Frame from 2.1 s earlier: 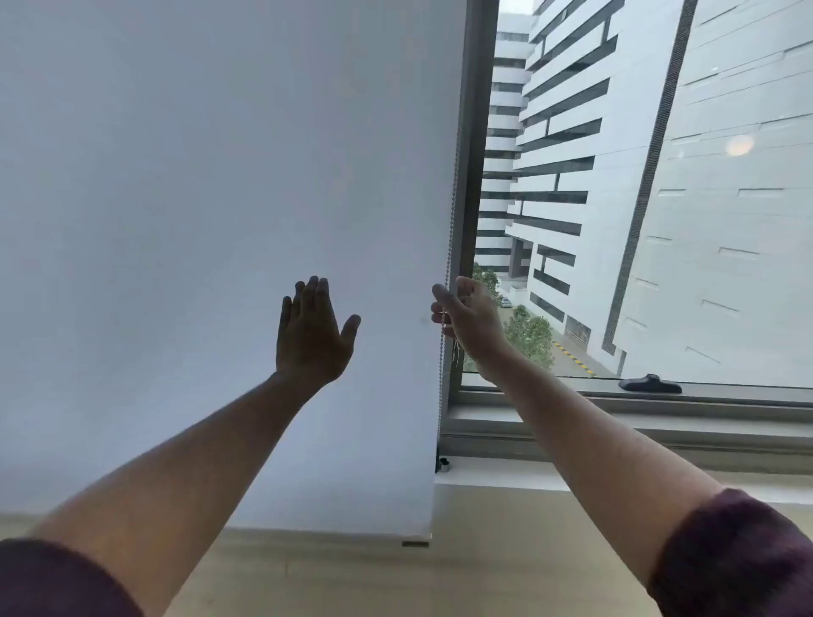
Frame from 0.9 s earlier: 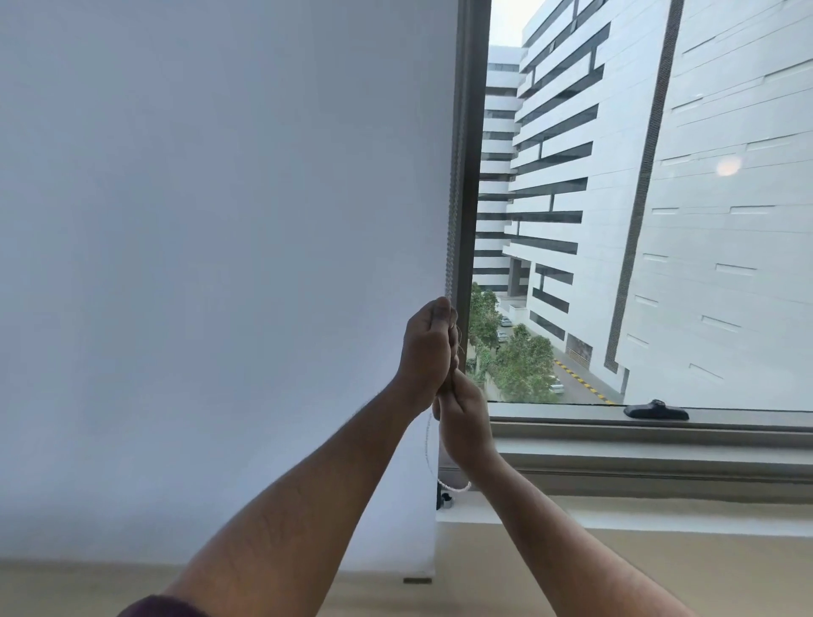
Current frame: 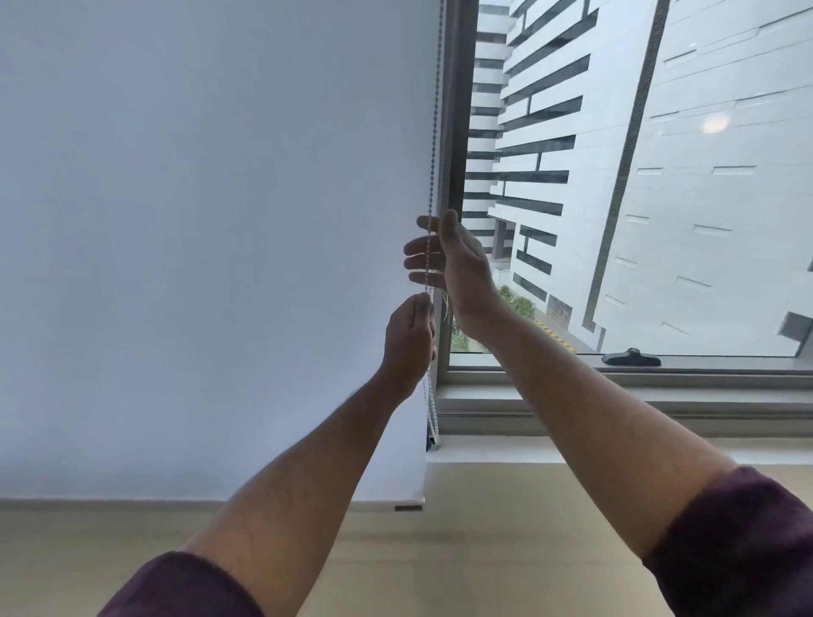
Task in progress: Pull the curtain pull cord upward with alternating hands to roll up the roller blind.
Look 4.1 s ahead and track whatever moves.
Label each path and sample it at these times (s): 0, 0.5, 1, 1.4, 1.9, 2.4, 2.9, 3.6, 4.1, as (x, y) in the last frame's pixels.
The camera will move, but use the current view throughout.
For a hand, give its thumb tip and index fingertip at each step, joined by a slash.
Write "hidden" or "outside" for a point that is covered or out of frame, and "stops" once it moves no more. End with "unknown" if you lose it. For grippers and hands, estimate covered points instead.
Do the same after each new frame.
white beaded pull cord: (429, 274) (444, 298) (442, 297) (457, 292) (465, 310) (472, 292) (450, 269) (478, 269) (471, 247)
white roller blind: (216, 252) (212, 252) (191, 252) (183, 243) (171, 235) (131, 191) (95, 186) (101, 168) (99, 157)
left hand: (422, 298)/(431, 323) (431, 372)/(438, 389) (419, 325)/(432, 304) (448, 269)/(484, 301) (474, 325)/(483, 383) (475, 337)/(505, 401) (449, 374)/(459, 416) (495, 252)/(495, 263) (475, 225)/(496, 290)
right hand: (448, 218)/(416, 231) (436, 302)/(423, 308) (438, 321)/(427, 339) (454, 364)/(443, 382) (470, 419)/(470, 443) (480, 284)/(456, 284) (457, 296)/(442, 299) (481, 333)/(470, 358) (479, 369)/(468, 394)

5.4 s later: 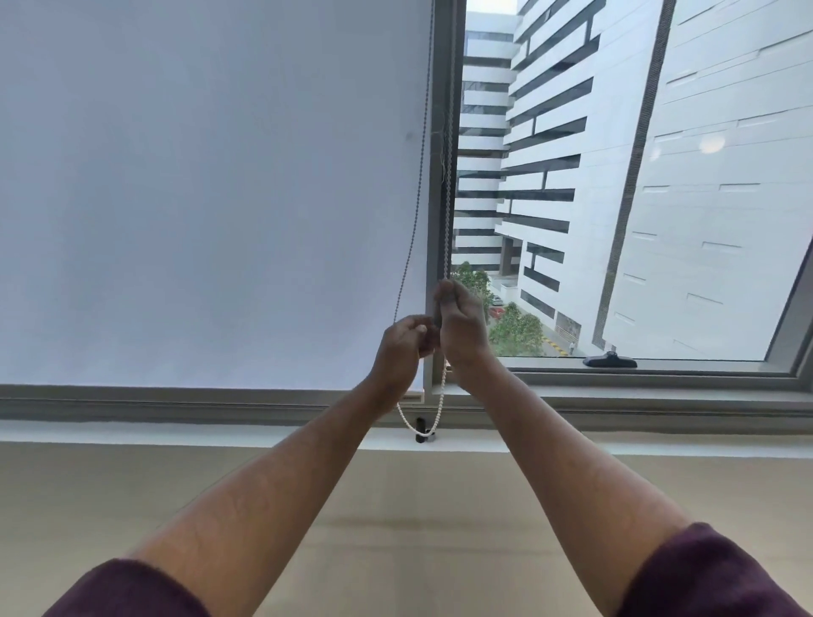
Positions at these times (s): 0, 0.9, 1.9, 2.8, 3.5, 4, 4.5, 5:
white beaded pull cord: (446, 280) (448, 275) (443, 267) (433, 241) (440, 232) (437, 234) (439, 226) (439, 237)
white roller blind: (213, 198) (210, 179) (193, 157) (171, 122) (174, 103) (182, 92) (181, 68) (180, 45)
left hand: (419, 328)/(440, 339) (437, 284)/(444, 316) (419, 316)/(442, 317) (419, 222)/(441, 260) (416, 295)/(439, 310) (429, 165)/(456, 181) (430, 226)/(439, 266) (439, 292)/(445, 320)
right hand: (445, 294)/(437, 306) (434, 362)/(430, 360) (445, 271)/(431, 277) (443, 278)/(419, 253) (439, 238)/(427, 249) (434, 269)/(423, 294) (444, 296)/(428, 299) (445, 209)/(421, 207)

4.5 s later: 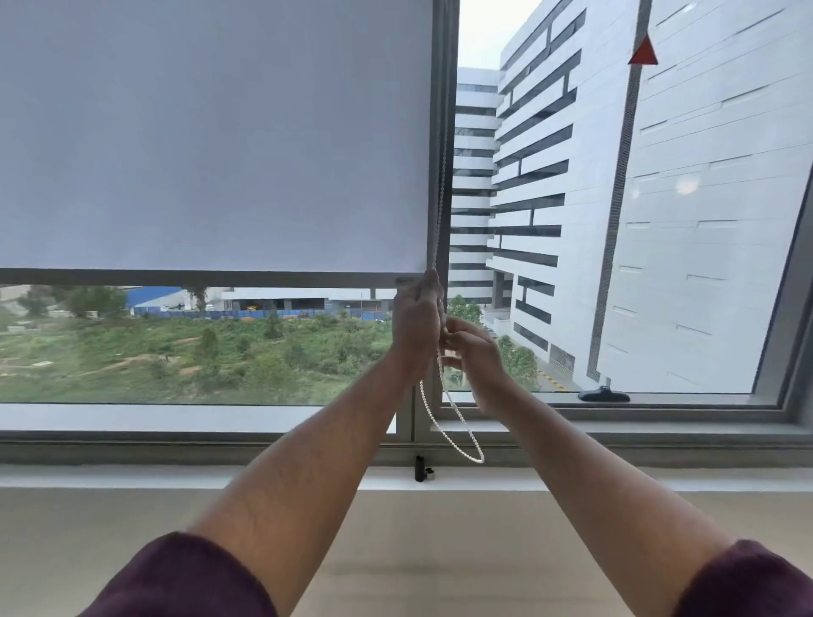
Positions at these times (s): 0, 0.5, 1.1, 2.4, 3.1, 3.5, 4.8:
white beaded pull cord: (440, 274) (439, 283) (430, 285) (440, 268) (434, 271) (438, 239) (449, 130)
white roller blind: (215, 142) (214, 122) (200, 107) (186, 72) (188, 42) outside outside
left hand: (431, 273)/(440, 310) (440, 333)/(446, 359) (410, 271)/(438, 282) (434, 346)/(448, 362) (429, 214)/(447, 231) (430, 249)/(444, 272) (443, 52)/(464, 41)
right hand: (444, 337)/(430, 340) (444, 258)/(423, 256) (432, 316)/(416, 325) (438, 258)/(426, 270) (429, 328)/(419, 331) (458, 289)/(434, 256) (447, 167)/(431, 182)

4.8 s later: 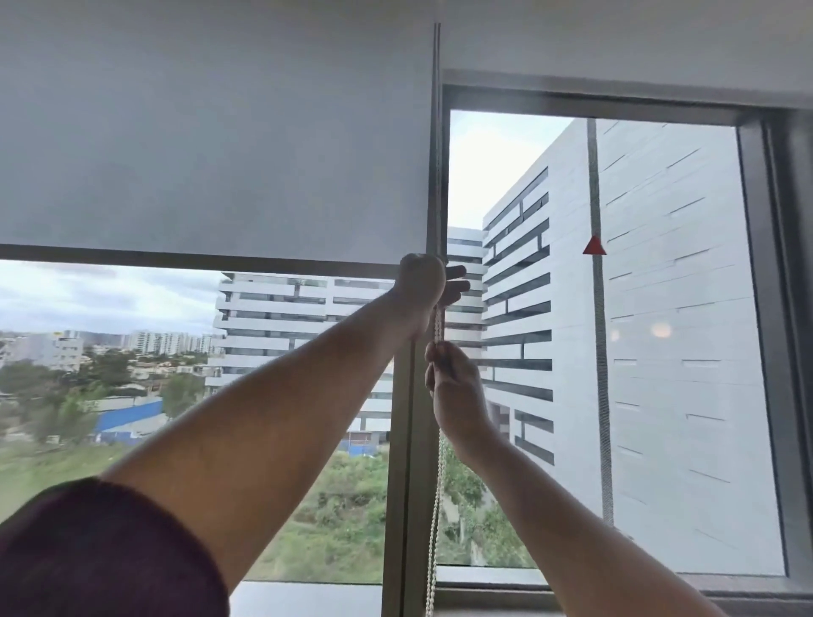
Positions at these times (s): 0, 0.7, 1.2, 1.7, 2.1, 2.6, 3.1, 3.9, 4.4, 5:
white beaded pull cord: (440, 324) (437, 322) (438, 321) (438, 300) (435, 315) (438, 313) (433, 322) (441, 319) (438, 305) (445, 310)
white roller blind: (216, 134) (212, 123) (213, 110) (209, 87) (219, 90) (223, 85) (225, 86) (230, 67) (214, 53) (211, 40)
left hand: (435, 271)/(450, 264) (434, 329)/(455, 329) (432, 356)/(450, 365) (428, 261)/(449, 273) (428, 262)/(451, 265) (439, 308)/(467, 319) (434, 346)/(441, 373) (441, 263)/(462, 272) (427, 308)/(442, 301) (443, 344)/(455, 358)
right hand: (438, 352)/(424, 365) (439, 293)/(427, 286) (453, 273)/(431, 253) (438, 315)/(422, 320) (433, 346)/(416, 359) (455, 273)/(436, 275) (444, 304)/(428, 282) (446, 349)/(434, 356) (457, 299)/(434, 304) (451, 284)/(431, 258)

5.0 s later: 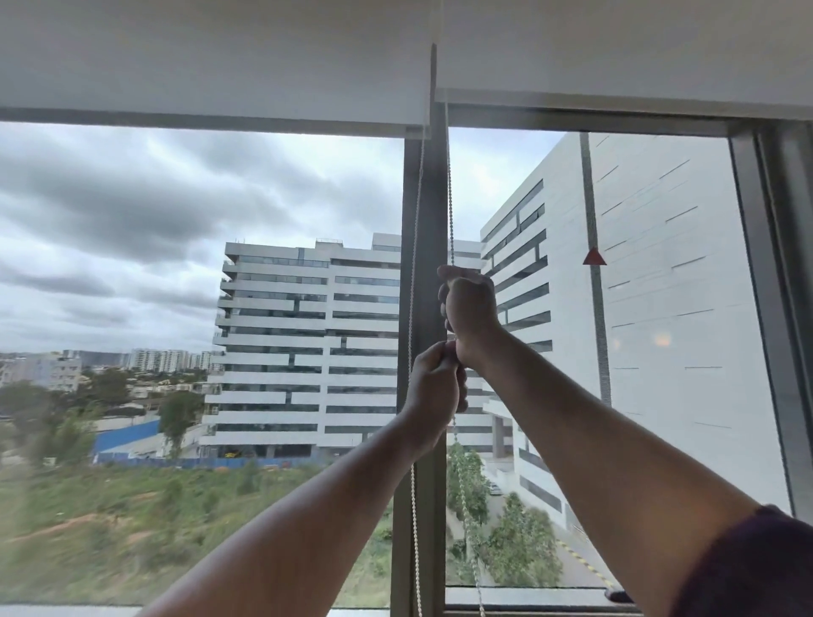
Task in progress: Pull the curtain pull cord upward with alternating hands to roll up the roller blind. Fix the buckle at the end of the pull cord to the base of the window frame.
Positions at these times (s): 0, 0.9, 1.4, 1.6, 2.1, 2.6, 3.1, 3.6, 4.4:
white beaded pull cord: (450, 324) (451, 306) (447, 293) (440, 287) (437, 293) (444, 290) (435, 376) (442, 474) (443, 504)
white roller blind: (216, 65) (221, 28) (217, 15) (215, 13) (208, 3) outside (243, 94) hidden hidden
left hand: (448, 358)/(461, 373) (442, 251)/(464, 276) (439, 284)/(466, 302) (436, 295)/(459, 317) (442, 315)/(462, 338) (449, 342)/(454, 374) (446, 427)/(455, 449) (462, 588)/(460, 610) outside
right hand: (455, 298)/(434, 273) (451, 331)/(443, 357) (477, 278)/(453, 288) (453, 249)/(435, 269) (443, 287)/(421, 276) (444, 291)/(425, 297) (425, 395)/(425, 384) (435, 536)/(432, 517) outside

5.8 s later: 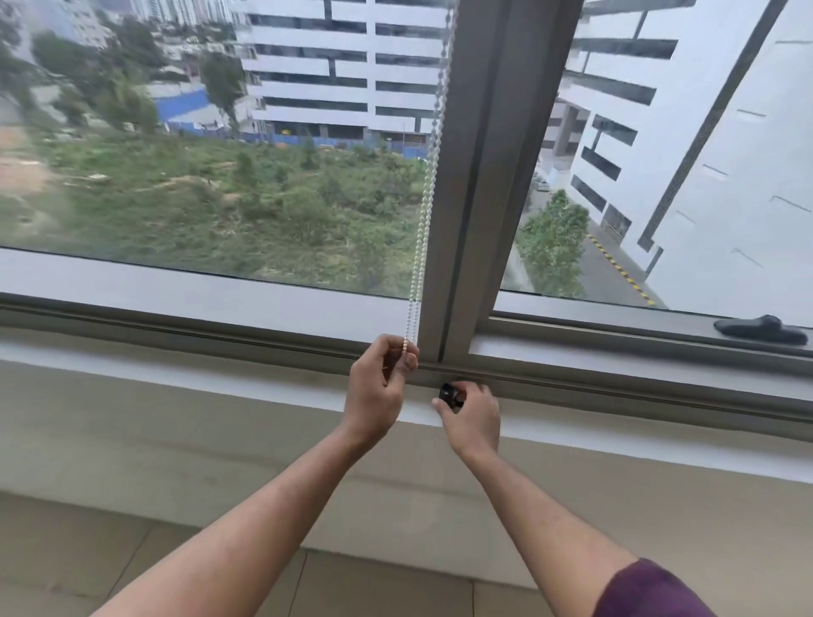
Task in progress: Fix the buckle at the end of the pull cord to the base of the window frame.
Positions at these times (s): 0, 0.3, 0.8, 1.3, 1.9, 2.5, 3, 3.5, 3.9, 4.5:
white beaded pull cord: (427, 197) (417, 198) (495, 219) (487, 214) (514, 205) (546, 214) (529, 213) (510, 217) (530, 215) (550, 213)
black cylindrical cord buckle: (448, 394) (445, 394) (426, 393) (422, 401) (412, 404) (411, 389) (408, 384) (401, 388) (413, 386) (419, 387)
small black buckle cap: (458, 405) (458, 405) (458, 405) (458, 405) (458, 405) (458, 405) (458, 405) (460, 404) (448, 394) (428, 357)
left hand: (409, 354)/(413, 354) (411, 366)/(407, 360) (419, 373)/(409, 364) (420, 392)/(413, 384) (419, 398)/(417, 389) (412, 374)/(413, 367) (408, 368)/(408, 360) (400, 372)/(400, 358) (413, 370)/(405, 353) (425, 375)/(410, 354)
right hand: (435, 399)/(451, 387) (433, 399)/(445, 391) (404, 399)/(429, 396) (401, 397)/(429, 402) (405, 401)/(423, 398) (406, 409)/(440, 388) (461, 409)/(450, 389) (462, 410)/(453, 400) (448, 404)/(446, 386) (443, 366)/(432, 340)

